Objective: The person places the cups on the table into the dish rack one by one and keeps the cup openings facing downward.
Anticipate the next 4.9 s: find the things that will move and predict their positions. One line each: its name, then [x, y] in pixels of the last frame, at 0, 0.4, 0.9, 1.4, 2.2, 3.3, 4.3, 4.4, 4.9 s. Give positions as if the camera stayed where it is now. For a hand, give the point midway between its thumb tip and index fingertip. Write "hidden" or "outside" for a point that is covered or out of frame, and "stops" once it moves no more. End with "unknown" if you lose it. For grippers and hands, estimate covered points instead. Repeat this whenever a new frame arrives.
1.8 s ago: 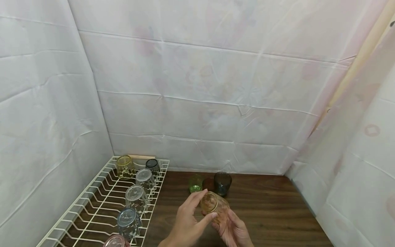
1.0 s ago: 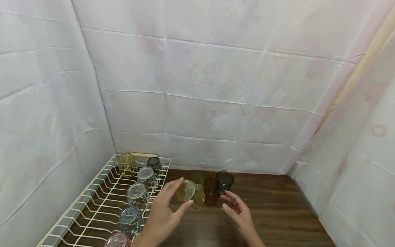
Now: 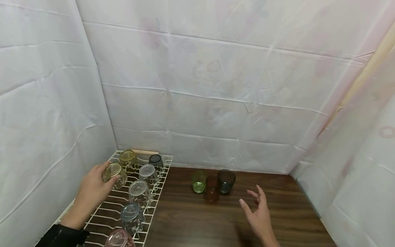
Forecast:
left hand: [112, 170] [108, 176] [110, 175] [113, 172] [114, 170] [106, 172] [139, 208] [142, 211] [147, 215]
right hand: [249, 193] [254, 196] [263, 198] [264, 200] [263, 203] [244, 191] [212, 181] stops

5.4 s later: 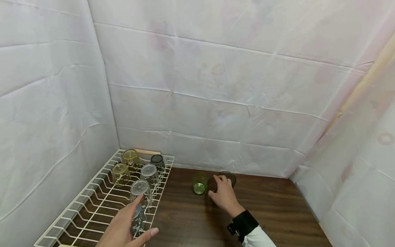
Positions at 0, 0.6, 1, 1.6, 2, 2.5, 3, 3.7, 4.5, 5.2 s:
brown glass cup: [213, 187] [215, 190] [220, 192] [225, 195] [226, 196] [224, 196] [219, 198] [217, 202] [212, 206] [186, 199]
left hand: [147, 213] [148, 214] [151, 215] [160, 213] [164, 215] [174, 219] [201, 209] [214, 196] [208, 201] [179, 195]
right hand: [211, 185] [216, 188] [226, 190] [235, 198] [233, 200] [231, 199] [226, 201] [223, 205] [216, 208] [216, 205]

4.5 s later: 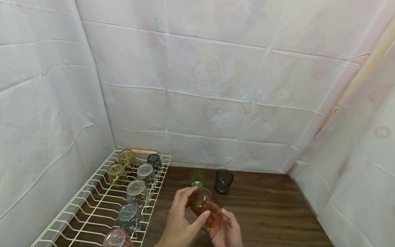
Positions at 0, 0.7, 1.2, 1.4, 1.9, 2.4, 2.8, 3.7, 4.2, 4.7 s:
brown glass cup: [206, 206] [178, 199] [117, 186] [106, 183] [100, 190] [101, 187] [103, 184] [106, 179] stops
left hand: [204, 200] [174, 195] [114, 182] [102, 180] [99, 193] [99, 195] [100, 191] [102, 182] stops
right hand: [213, 207] [213, 203] [227, 198] [229, 199] [232, 201] stops

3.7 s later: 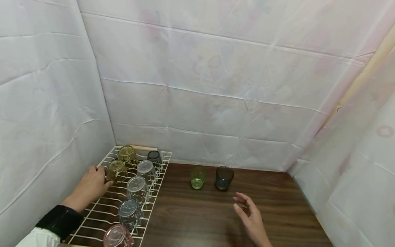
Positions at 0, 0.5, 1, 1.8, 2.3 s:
left hand: [102, 179] [103, 178] [105, 178] [104, 172] [116, 175]
right hand: [235, 200] [233, 201] [232, 201] [230, 192] [229, 183]

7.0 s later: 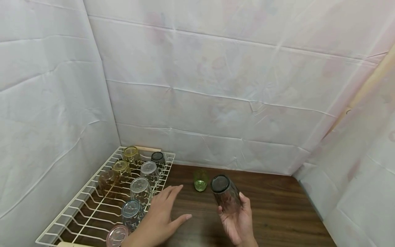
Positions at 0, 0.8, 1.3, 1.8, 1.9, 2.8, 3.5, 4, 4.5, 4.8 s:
dark gray glass cup: [226, 193] [218, 198] [214, 200] [202, 198] [197, 197] [105, 191] [92, 200] [96, 201] [99, 203] [100, 203]
left hand: [187, 201] [219, 190] [214, 192] [203, 190] [197, 189] [108, 185] [93, 194] [95, 197] stops
right hand: [234, 192] [223, 196] [218, 197] [213, 192] [214, 191] [231, 192] [246, 190] [250, 189] [248, 190] [246, 191]

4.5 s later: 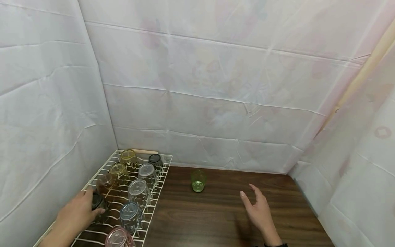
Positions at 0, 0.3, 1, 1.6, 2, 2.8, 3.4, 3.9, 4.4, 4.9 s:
green glass cup: [198, 181] [198, 181] [198, 181] [198, 181] [198, 181] [196, 183] [196, 183] [200, 183] [205, 190] [215, 197]
left hand: [94, 203] [95, 203] [96, 200] [98, 200] [114, 201] [134, 207] [134, 208] [138, 208] [142, 209] [146, 210]
right hand: [245, 189] [243, 190] [238, 190] [216, 186] [203, 179] [195, 179] [196, 179] [202, 183] [211, 188] [218, 194]

